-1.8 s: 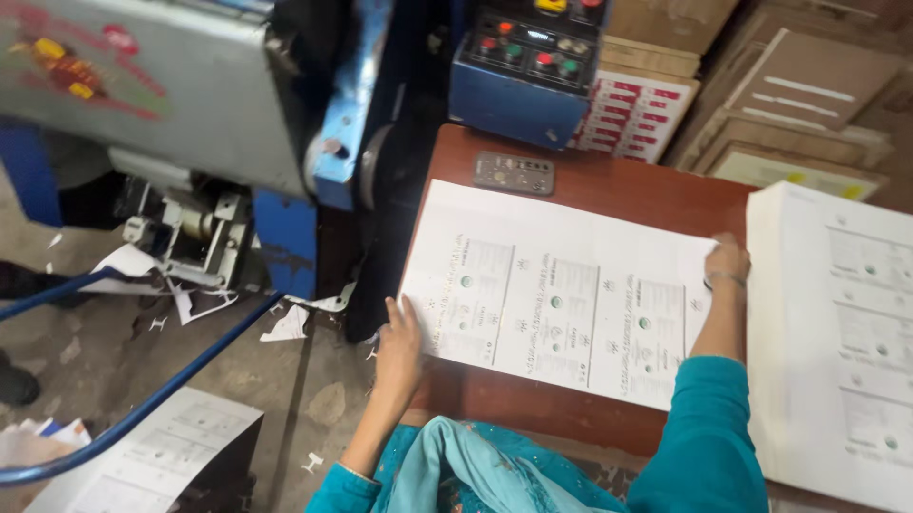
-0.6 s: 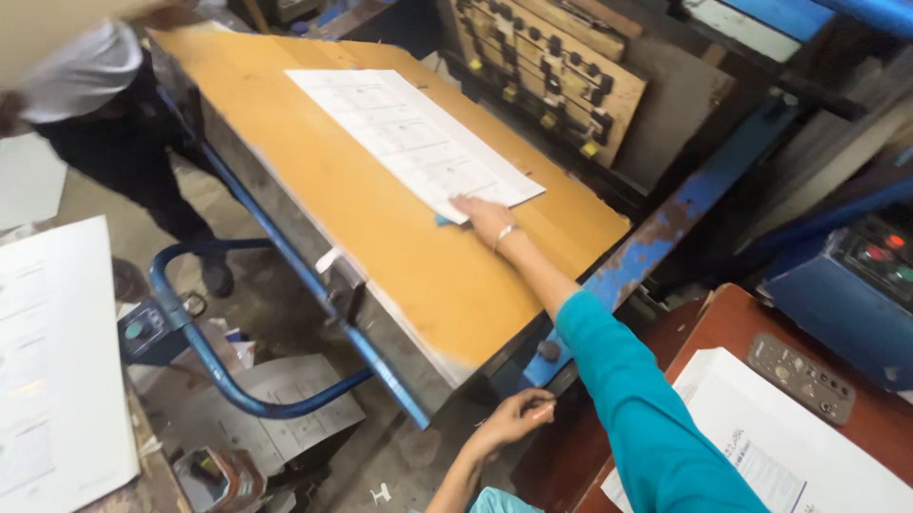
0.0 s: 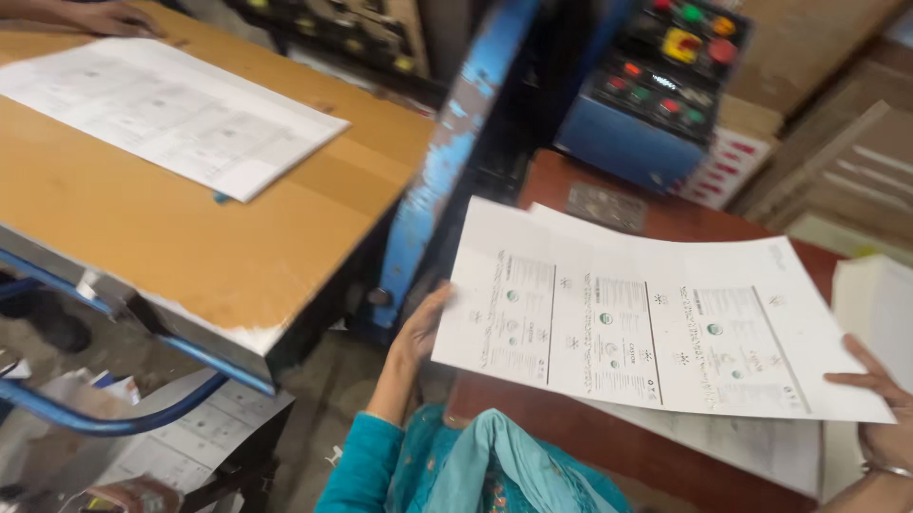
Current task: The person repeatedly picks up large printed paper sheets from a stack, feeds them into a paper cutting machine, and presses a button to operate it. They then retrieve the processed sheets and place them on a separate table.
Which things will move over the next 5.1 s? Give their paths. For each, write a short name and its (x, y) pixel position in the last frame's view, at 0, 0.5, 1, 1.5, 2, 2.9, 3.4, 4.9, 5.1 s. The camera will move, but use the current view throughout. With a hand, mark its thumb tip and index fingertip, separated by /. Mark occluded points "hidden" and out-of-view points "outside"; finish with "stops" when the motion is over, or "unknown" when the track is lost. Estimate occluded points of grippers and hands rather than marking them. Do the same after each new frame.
large printed paper sheet: (642, 321) (625, 338) (613, 288) (613, 288) (613, 288) hidden hidden hidden hidden
large printed paper sheet: (168, 114) hidden hidden hidden (166, 116) (651, 351) (646, 347) (586, 385) hidden
large printed paper sheet: outside outside outside outside outside hidden hidden (567, 307) (659, 351)
left hand: (453, 286)/(476, 287) (495, 376)/(469, 301) (493, 355)/(493, 295) (488, 320)/(463, 267) (425, 300)/(425, 289) (502, 357)/(476, 300) (472, 374)/(472, 321) (386, 273)/(428, 262) (512, 319)/(500, 291)
right hand: (849, 378)/(832, 378) (808, 335)/(842, 310) (729, 243)/(747, 228) (619, 102)/(619, 100) (256, 186)/(221, 176) (853, 431)/(856, 408) (807, 312)/(799, 298) (715, 269)/(697, 232) unknown

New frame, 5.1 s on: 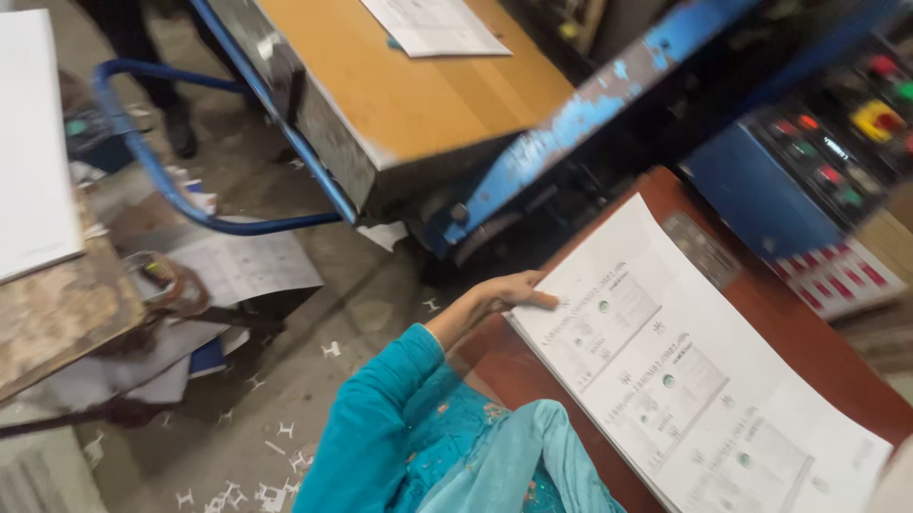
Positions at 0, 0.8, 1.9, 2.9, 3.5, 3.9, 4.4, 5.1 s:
large printed paper sheet: (692, 385) (695, 397) (670, 302) hidden hidden hidden hidden hidden
large printed paper sheet: (435, 23) hidden (372, 8) (663, 390) (670, 370) (670, 370) (670, 370) hidden
large printed paper sheet: (31, 143) (31, 143) (31, 143) hidden hidden hidden outside (677, 399)
left hand: (558, 300)/(559, 273) (506, 322)/(525, 283) (471, 189)/(499, 203) (527, 347)/(550, 264) (513, 334)/(549, 289) (520, 314)/(520, 254) (482, 258)/(483, 249) (543, 305)/(540, 289)

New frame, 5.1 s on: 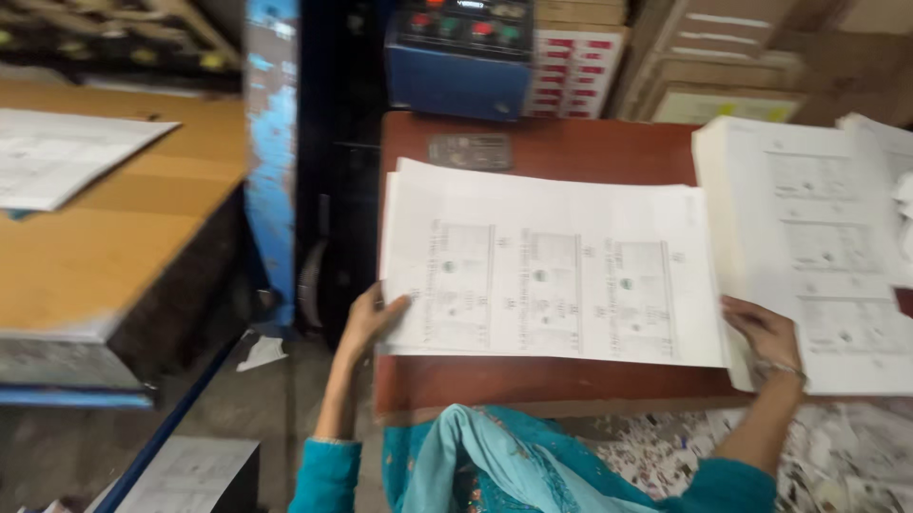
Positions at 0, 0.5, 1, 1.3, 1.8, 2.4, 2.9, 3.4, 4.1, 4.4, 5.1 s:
large printed paper sheet: (549, 268) (525, 266) (546, 263) (546, 263) (546, 263) (546, 263) hidden hidden hidden hidden hidden
large printed paper sheet: (64, 157) hidden hidden hidden outside (528, 262) (538, 266) (526, 233) (526, 233) (526, 233) hidden
large printed paper sheet: outside outside outside outside outside outside hidden hidden outside outside (546, 264)
left hand: (403, 300)/(393, 287) (386, 347)/(361, 294) (408, 341)/(379, 289) (400, 343)/(352, 292) (349, 332)/(338, 312) (372, 312)/(367, 296) (405, 362)/(362, 299) (397, 347)/(375, 300) (341, 341)/(325, 318) (277, 315)/(311, 294) (417, 286)/(385, 257)
right hand: (733, 312)/(725, 297) (651, 180)/(654, 170) (602, 179)/(619, 151) (442, 89)/(432, 84) (86, 218)/(83, 224) (711, 295)/(698, 291) (665, 195)/(679, 171) (632, 189)/(639, 159) (124, 129)/(72, 84) (176, 212)/(127, 217) (719, 302)/(711, 287)

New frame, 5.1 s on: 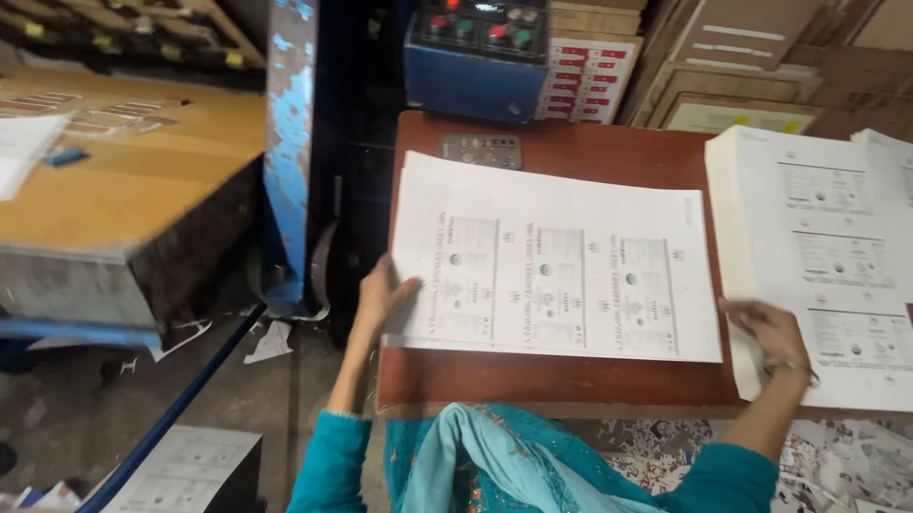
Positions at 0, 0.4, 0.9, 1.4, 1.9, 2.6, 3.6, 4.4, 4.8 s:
left hand: (422, 284)/(391, 255) (395, 341)/(381, 282) (415, 333)/(387, 281) (458, 237)/(427, 210) (450, 242)/(422, 215) (331, 322)/(346, 298) (331, 265)/(344, 265) (243, 346)/(348, 334) unknown
right hand: (731, 307)/(723, 292) (673, 189)/(678, 172) (559, 210)/(581, 185) (538, 214)/(552, 191) (551, 247)/(550, 235) (755, 356)/(745, 333) (487, 65)/(486, 73) (445, 201)/(463, 172) (448, 196)/(460, 173)

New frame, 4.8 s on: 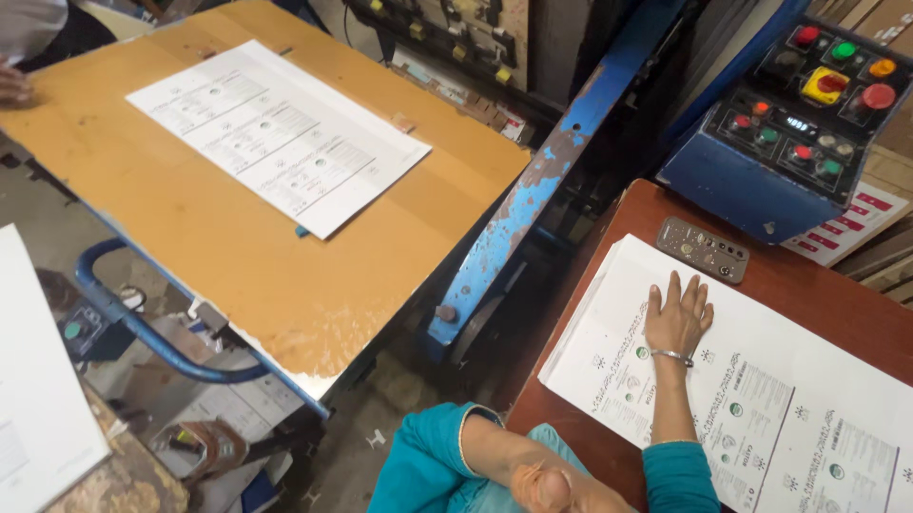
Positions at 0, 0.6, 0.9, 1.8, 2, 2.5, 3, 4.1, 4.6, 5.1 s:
right hand: (654, 288)/(676, 271) (654, 283)/(674, 268) (656, 283)/(675, 268) (655, 283)/(673, 267) (655, 282)/(673, 266) (655, 282)/(674, 266) (656, 282)/(674, 266) (655, 281)/(672, 265) (667, 283)/(676, 269) (671, 278)/(677, 267)

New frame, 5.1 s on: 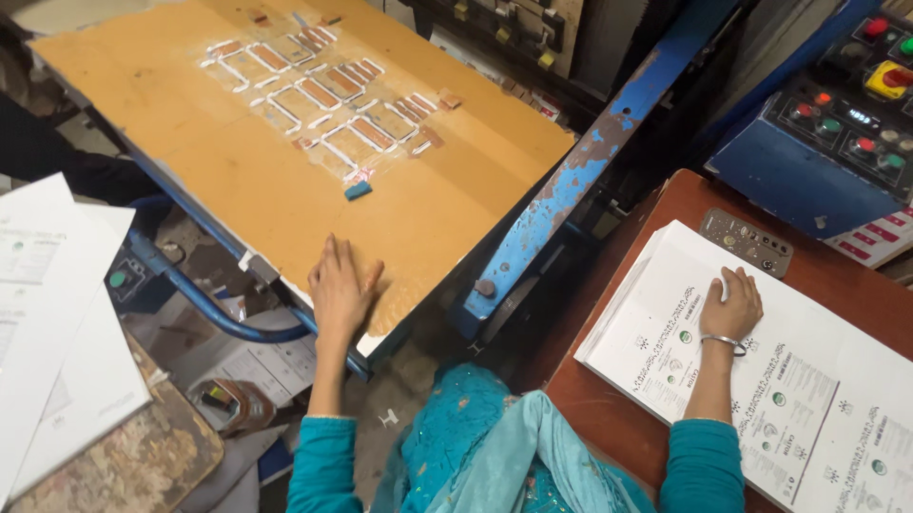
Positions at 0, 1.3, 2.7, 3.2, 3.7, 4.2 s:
large printed paper sheet: (36, 299) (36, 299) (25, 334) (42, 298) (264, 334) (292, 327)
left hand: (378, 265)/(341, 241) (330, 287)/(355, 269) (6, 508)/outside (26, 406)/(22, 374) (356, 385)/(370, 377) (444, 417)/(466, 405)
right hand: (716, 272)/(723, 261) (666, 298)/(701, 279) (417, 501)/(421, 492) (460, 474)/(468, 475) (431, 412)/(404, 384) (412, 379)/(411, 376)

